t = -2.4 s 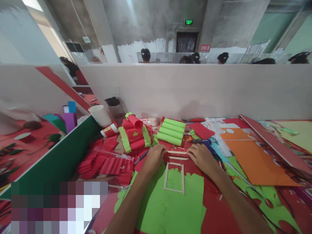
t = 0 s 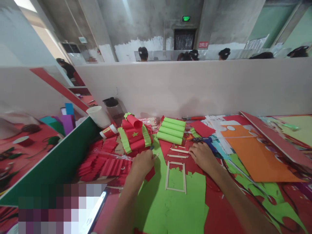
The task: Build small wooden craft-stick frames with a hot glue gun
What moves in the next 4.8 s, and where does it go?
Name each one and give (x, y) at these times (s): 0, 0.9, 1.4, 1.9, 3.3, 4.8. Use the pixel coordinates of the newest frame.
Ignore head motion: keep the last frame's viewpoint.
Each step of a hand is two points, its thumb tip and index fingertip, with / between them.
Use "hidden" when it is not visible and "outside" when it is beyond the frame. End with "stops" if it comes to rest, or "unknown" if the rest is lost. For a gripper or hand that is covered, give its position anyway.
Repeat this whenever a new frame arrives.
short thin wooden stick: hidden hidden (176, 155) (184, 154) (192, 155) (195, 154)
short thin wooden stick: hidden hidden hidden (181, 164) (177, 157) hidden
left hand: (153, 158)/(151, 161) (155, 157)/(153, 161) (176, 158)/(174, 162) (178, 159)/(179, 161) (179, 162)/(176, 147) (168, 157)/(170, 158)
right hand: (190, 152)/(191, 154) (190, 152)/(190, 154) (183, 155)/(178, 150) (185, 151)/(185, 151) (191, 148)/(188, 148) (193, 148)/(189, 145)

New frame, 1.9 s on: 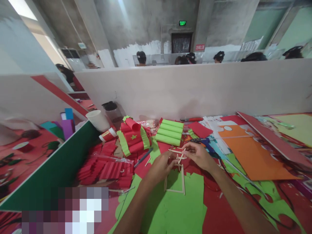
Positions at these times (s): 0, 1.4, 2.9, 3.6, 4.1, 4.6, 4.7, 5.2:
long wooden craft stick: (181, 158) (181, 158) (181, 158) (177, 156) (177, 150) (182, 156) stops
short thin wooden stick: (182, 155) (189, 156) (193, 154) (190, 151) (185, 173) stops
short thin wooden stick: (179, 164) (174, 158) hidden hidden hidden (163, 156) stops
left hand: (176, 160)/(177, 162) (177, 163)/(174, 149) (166, 158)/(168, 160) (163, 156)/(165, 159) (165, 152)/(166, 156) (169, 154)/(169, 157) (170, 153)/(171, 156) (178, 152)/(180, 148)
right hand: (183, 152)/(182, 152) (189, 149)/(185, 149) (190, 149)/(187, 146) (190, 151)/(187, 147) (188, 148)/(185, 147) (189, 147)/(188, 148) (188, 148)/(186, 149) (182, 150)/(180, 153)

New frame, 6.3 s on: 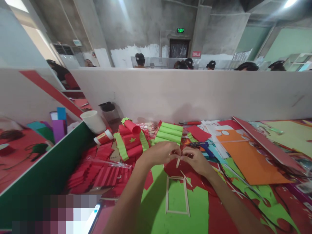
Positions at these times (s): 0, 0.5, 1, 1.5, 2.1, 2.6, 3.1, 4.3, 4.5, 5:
long wooden craft stick: (178, 162) (177, 161) (173, 158) (176, 163) (170, 158) (179, 167) (173, 162) (172, 161) (172, 163) (171, 164)
short thin wooden stick: (186, 179) (186, 179) (186, 179) (186, 179) (186, 179) (186, 179) (186, 179) (187, 162) (189, 162) (193, 164)
left hand: (177, 156)/(180, 158) (174, 156)/(176, 157) (172, 151)/(170, 153) (175, 155)/(175, 157) (168, 148)/(166, 152) (176, 153)/(174, 156) (168, 148)/(166, 151) (165, 150)/(165, 154) (164, 153)/(163, 158) (162, 155)/(162, 157)
right hand: (179, 156)/(180, 161) (193, 147)/(191, 149) (183, 161)/(181, 153) (178, 162)/(176, 163) (190, 153)/(189, 155) (180, 168)/(174, 161) (184, 165)/(184, 169) (189, 165)/(185, 163) (190, 157)/(187, 155) (190, 155)/(188, 156)

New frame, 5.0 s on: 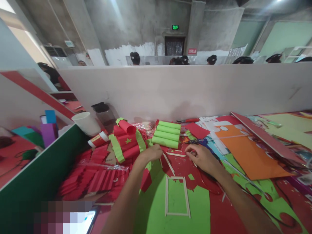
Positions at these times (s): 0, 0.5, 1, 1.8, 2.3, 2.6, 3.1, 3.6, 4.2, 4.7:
long wooden craft stick: (169, 164) (171, 156) (173, 164) (179, 169) (177, 172) stops
short thin wooden stick: (192, 162) (193, 166) (190, 166) (190, 164) (188, 163) (186, 163) (185, 166) stops
short thin wooden stick: (161, 163) (161, 163) (161, 156) hidden hidden hidden hidden hidden hidden hidden
left hand: (160, 154)/(160, 156) (162, 148)/(162, 152) (160, 161)/(160, 165) (175, 164)/(177, 166) (178, 166)/(180, 161) (180, 167)/(181, 165) (160, 151)/(161, 154) (174, 155)/(179, 153) (174, 155)/(179, 155) (167, 153)/(173, 153)
right hand: (188, 154)/(186, 155) (186, 157)/(185, 158) (186, 157)/(183, 157) (187, 157)/(184, 158) (188, 158)/(184, 157) (187, 158)/(183, 158) (187, 160)/(184, 163) (191, 159)/(187, 155) (193, 155)/(189, 152) (192, 158)/(184, 156)

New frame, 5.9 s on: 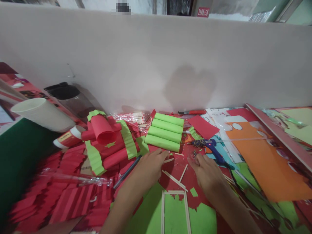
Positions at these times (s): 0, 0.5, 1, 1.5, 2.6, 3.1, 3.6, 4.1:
long wooden craft stick: (168, 161) (166, 162) (166, 160) (165, 160) (165, 163) (169, 165) (180, 165) (182, 166)
short thin wooden stick: (183, 173) (183, 173) (182, 176) (181, 179) (184, 172) (183, 175) (191, 184) (189, 182)
left hand: (156, 165)/(168, 161) (152, 167)/(165, 163) (151, 164)/(164, 161) (151, 165)/(163, 161) (152, 166)/(163, 164) (158, 167)/(168, 166) (169, 166)/(178, 168) (175, 165)/(183, 168)
right hand: (195, 169)/(188, 161) (185, 174)/(177, 168) (179, 164)/(177, 165) (183, 166)/(181, 170) (193, 162)/(186, 158) (195, 169)/(184, 168) (196, 171)/(191, 177) (188, 167)/(186, 167)

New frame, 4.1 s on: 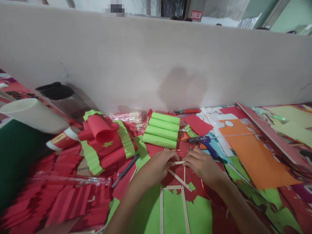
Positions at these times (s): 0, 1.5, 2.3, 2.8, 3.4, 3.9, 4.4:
long wooden craft stick: (178, 162) (177, 167) (171, 162) (176, 168) (181, 165) (177, 163) (177, 163)
long wooden craft stick: (180, 180) (180, 180) (180, 180) (180, 180) (180, 180) (193, 189) (179, 180)
short thin wooden stick: (185, 175) (185, 175) (185, 175) (191, 182) (194, 168) (202, 181) (192, 175)
left hand: (172, 161)/(179, 164) (171, 165)/(178, 153) (165, 161)/(172, 156) (168, 170)/(177, 168) (174, 163)/(177, 165) (181, 182)/(183, 184) (166, 177)/(170, 180)
right hand: (184, 163)/(182, 163) (180, 164)/(178, 163) (195, 151)/(200, 160) (190, 174)/(191, 178) (197, 170)/(195, 168) (199, 166)/(199, 165) (193, 168)/(194, 168)

